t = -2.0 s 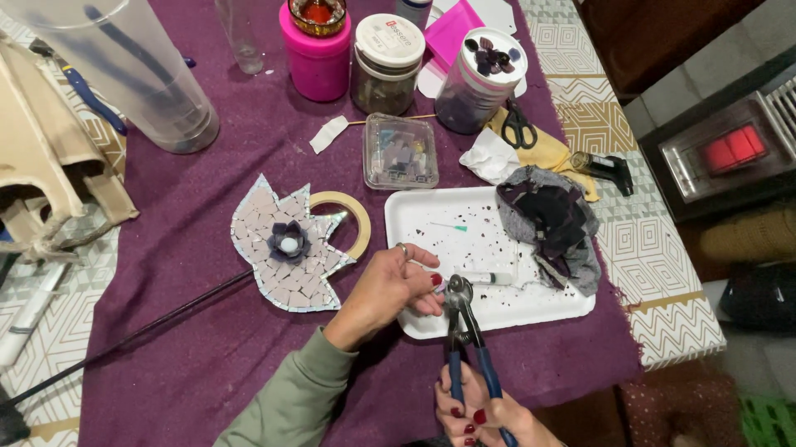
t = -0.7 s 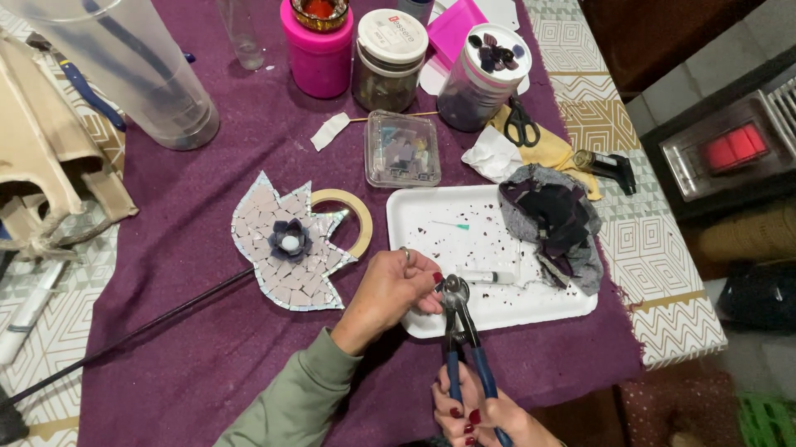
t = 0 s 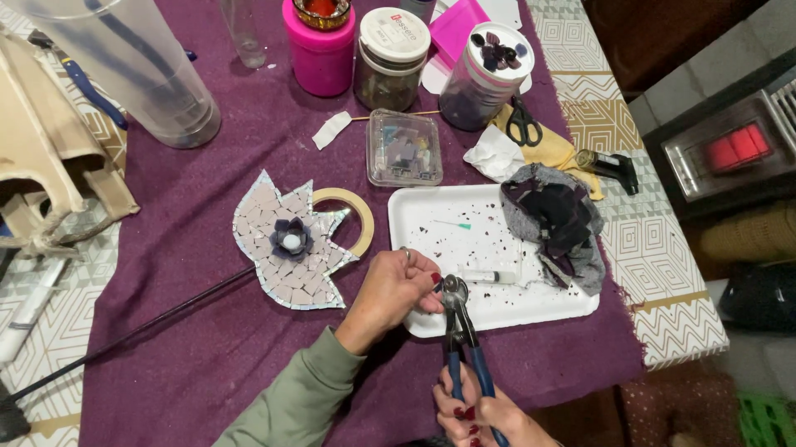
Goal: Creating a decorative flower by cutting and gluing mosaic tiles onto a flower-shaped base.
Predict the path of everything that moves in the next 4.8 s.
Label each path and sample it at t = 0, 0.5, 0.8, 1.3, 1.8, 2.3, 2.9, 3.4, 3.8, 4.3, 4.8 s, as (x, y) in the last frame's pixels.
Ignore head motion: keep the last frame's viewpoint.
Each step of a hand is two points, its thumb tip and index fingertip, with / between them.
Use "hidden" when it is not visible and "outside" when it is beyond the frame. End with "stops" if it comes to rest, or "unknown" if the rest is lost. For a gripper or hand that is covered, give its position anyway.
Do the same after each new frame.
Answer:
right hand: (481, 408)/(447, 386) (480, 410)/(452, 386) (496, 405)/(450, 389) (489, 419)/(466, 397) (495, 409)/(454, 390) (493, 410)/(453, 388) (490, 409)/(459, 393) (493, 415)/(458, 392) (490, 415)/(466, 394) (493, 409)/(453, 390) (491, 409)/(456, 390)

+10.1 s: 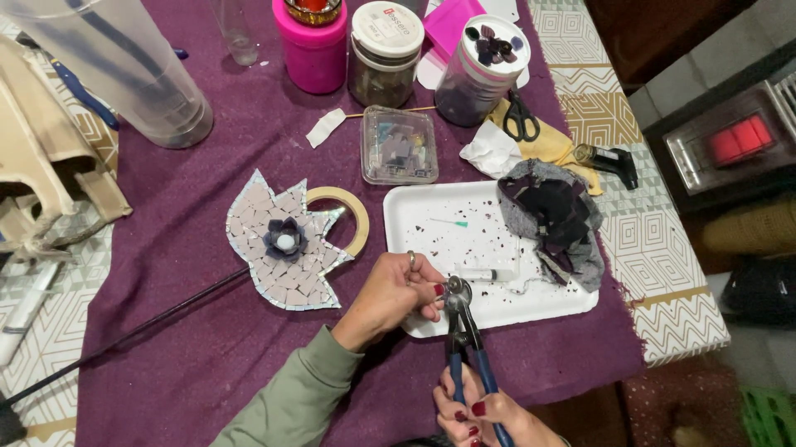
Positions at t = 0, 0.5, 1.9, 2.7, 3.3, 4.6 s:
small dark mosaic tile: (445, 289) (446, 287) (448, 278) (445, 277) (439, 263) (447, 283)
left hand: (439, 289)/(440, 288) (440, 289)/(440, 288) (440, 281)/(441, 273) (433, 276)/(440, 269) (430, 270)/(443, 260) (440, 284)/(440, 280)
right hand: (486, 405)/(448, 390) (482, 407)/(449, 391) (498, 395)/(456, 382) (498, 397)/(455, 382) (501, 398)/(459, 382) (484, 401)/(453, 386)

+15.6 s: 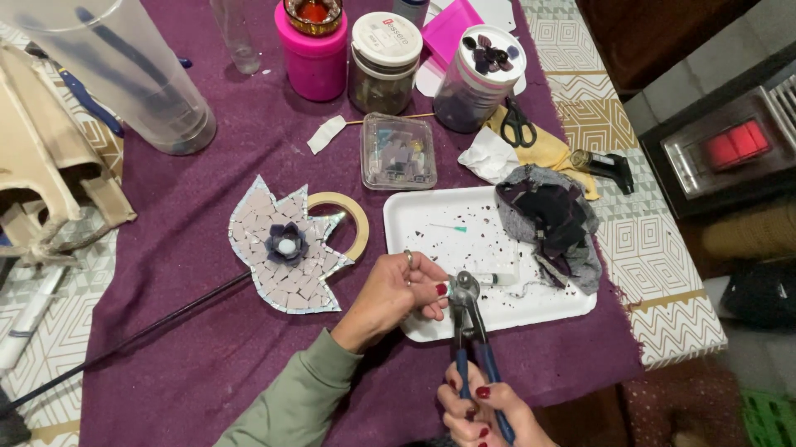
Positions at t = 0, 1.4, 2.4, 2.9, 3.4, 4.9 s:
blue-handled tile nippers: (473, 335) (541, 261) (536, 250) (535, 248) (546, 258) (467, 336)
small dark mosaic tile: (448, 288) (462, 298) (464, 292) (472, 299) (456, 283) (450, 284)
left hand: (441, 288)/(445, 279) (448, 292)/(460, 289) (453, 297)/(458, 236) (461, 304)/(477, 263) (446, 289)/(456, 278) (440, 283)/(441, 277)
right hand: (483, 396)/(460, 390) (479, 299)/(494, 282) (483, 287)/(496, 275) (490, 293)/(495, 274) (493, 299)/(502, 277) (486, 398)/(448, 381)

